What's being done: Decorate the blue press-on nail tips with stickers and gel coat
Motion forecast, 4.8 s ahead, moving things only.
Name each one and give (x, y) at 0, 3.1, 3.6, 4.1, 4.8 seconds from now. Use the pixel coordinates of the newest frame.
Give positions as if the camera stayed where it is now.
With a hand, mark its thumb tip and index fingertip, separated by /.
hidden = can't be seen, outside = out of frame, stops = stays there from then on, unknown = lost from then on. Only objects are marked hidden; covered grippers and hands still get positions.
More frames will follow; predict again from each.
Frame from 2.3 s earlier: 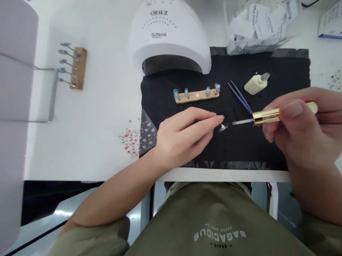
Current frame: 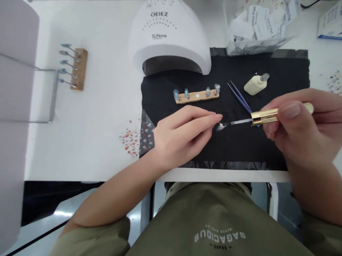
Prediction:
gold-handled gel brush cap: (275, 114) (276, 114) (273, 109) outside (326, 62)
blue nail tip with white decoration: (220, 127) (218, 122) (218, 120) (209, 109) (208, 107)
left hand: (208, 120)/(222, 122) (210, 119)/(224, 117) (210, 118)/(225, 118) (212, 113)/(215, 110) (214, 114)/(212, 109)
right hand: (277, 102)/(261, 111) (263, 108)/(263, 103) (266, 104)/(268, 100) (325, 60)/outside (299, 72)/(315, 60)

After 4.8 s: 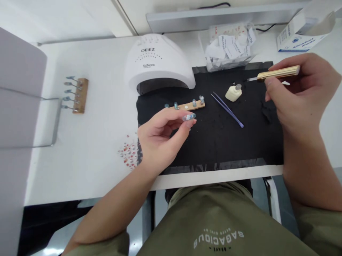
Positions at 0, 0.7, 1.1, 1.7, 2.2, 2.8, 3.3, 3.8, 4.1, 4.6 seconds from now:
gold-handled gel brush cap: (275, 73) (266, 74) (268, 73) (251, 78) (246, 78) stops
blue nail tip with white decoration: (190, 117) (191, 119) (191, 119) (195, 121) (185, 116) (194, 122) (213, 119) (209, 117) (216, 111) (212, 112)
plain blue nail tip: (176, 105) (176, 105) (176, 105) (176, 105) (176, 105) (176, 105) (176, 108) (177, 109) (180, 103) (197, 116)
light wooden nail tip holder: (186, 107) (186, 107) (186, 107) (186, 107) (186, 107) (186, 107) (186, 107) (186, 108) (189, 102) (208, 112)
left hand: (195, 122)/(193, 118) (194, 122)/(195, 119) (194, 123)/(195, 119) (195, 123)/(198, 121) (191, 120)/(188, 117) (198, 125)/(197, 116) (192, 119)/(175, 93) (176, 120)/(162, 88) (186, 120)/(165, 92) (205, 132)/(185, 105)
right hand: (260, 81)/(267, 73) (258, 77)/(257, 76) (260, 78)/(259, 74) (239, 86)/(244, 82) (214, 110)/(218, 79) (200, 126)/(189, 126) (210, 120)/(203, 121) (208, 123)/(206, 119) (214, 116)/(211, 110) (212, 113)/(207, 114)

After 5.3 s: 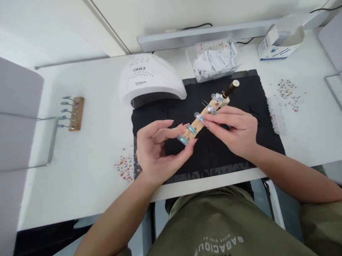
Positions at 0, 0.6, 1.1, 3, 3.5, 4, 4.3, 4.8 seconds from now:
blue nail tip with white decoration: (199, 117) (199, 118) (195, 120) (206, 128) (207, 131) (207, 132) (209, 133) (211, 130)
plain blue nail tip: (191, 129) (190, 128) (184, 132) (196, 139) (195, 142) (194, 143) (195, 143) (197, 142)
light wooden nail tip holder: (202, 120) (201, 118) (198, 118) (203, 125) (203, 129) (204, 130) (205, 131) (207, 131)
left hand: (197, 140)/(175, 122) (196, 140)/(173, 122) (189, 139)/(164, 125) unknown
right hand: (203, 121)/(196, 121) (204, 122)/(194, 120) (242, 103)/(250, 88) (222, 114)/(223, 107) (222, 116)/(227, 108) (222, 116)/(235, 101) (224, 116)/(230, 110) (226, 113)/(233, 112)

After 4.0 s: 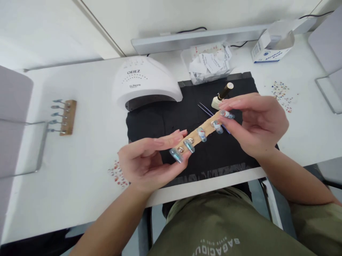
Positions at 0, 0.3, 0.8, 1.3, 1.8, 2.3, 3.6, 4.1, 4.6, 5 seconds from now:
blue nail tip with white decoration: (202, 134) (204, 135) (205, 133) (205, 132) (203, 130) (203, 129) (197, 123) (197, 124) stops
plain blue nail tip: (189, 146) (190, 147) (192, 145) (192, 143) (191, 142) (191, 140) (185, 135) (185, 135) stops
light wooden nail tip holder: (199, 133) (200, 134) (202, 134) (202, 134) (201, 133) (201, 133) (197, 127) stops
left hand: (190, 152)/(177, 144) (191, 152)/(180, 145) (197, 152)/(167, 140) (202, 152)/(171, 136) (199, 152)/(167, 137) (198, 151)/(167, 140) (191, 147)/(160, 135) (190, 145)/(161, 137) (193, 146)/(162, 136) (195, 144)/(172, 129)
right hand: (216, 119)/(228, 105) (218, 118)/(223, 113) (220, 116)/(226, 115) (220, 113)/(224, 114) (220, 114)/(224, 112) (221, 112)/(223, 110) (218, 112)/(219, 98) (218, 111)/(216, 106) (220, 110)/(216, 105) (217, 110)/(214, 104)

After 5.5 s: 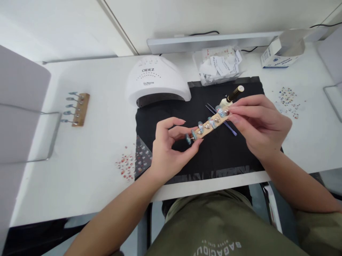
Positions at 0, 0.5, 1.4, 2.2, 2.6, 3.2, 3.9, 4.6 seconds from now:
blue nail tip with white decoration: (201, 127) (199, 117) (205, 124) (194, 116) (187, 115) stops
plain blue nail tip: (194, 134) (192, 127) (198, 138) (203, 134) stops
light wooden nail tip holder: (208, 126) (206, 120) (211, 123) (195, 119) (189, 118) stops
left hand: (199, 142)/(185, 125) (198, 139)/(181, 125) (205, 145)/(187, 132) (184, 133)/(176, 120) (175, 128)/(170, 112) (172, 124)/(158, 116) (175, 126)/(164, 119) (173, 126)/(162, 117)
right hand: (229, 115)/(228, 110) (231, 116)/(229, 121) (203, 139)/(193, 140) (208, 132)/(199, 135) (206, 134)/(200, 135) (203, 135)/(202, 136) stops

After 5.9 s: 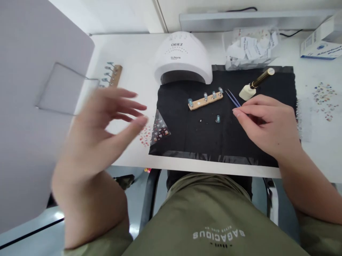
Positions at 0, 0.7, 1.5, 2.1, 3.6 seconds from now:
clear nail sticker sheet: (154, 131) (149, 127) (218, 108) (227, 103) (227, 109)
left hand: (148, 117)/(131, 95) (157, 129)/(146, 112) (220, 125)/(212, 65) (225, 109)/(219, 106) (217, 100)/(214, 106)
right hand: (238, 112)/(234, 121) (235, 114)/(227, 113) (231, 119)/(226, 110) (240, 108)/(244, 82) unknown

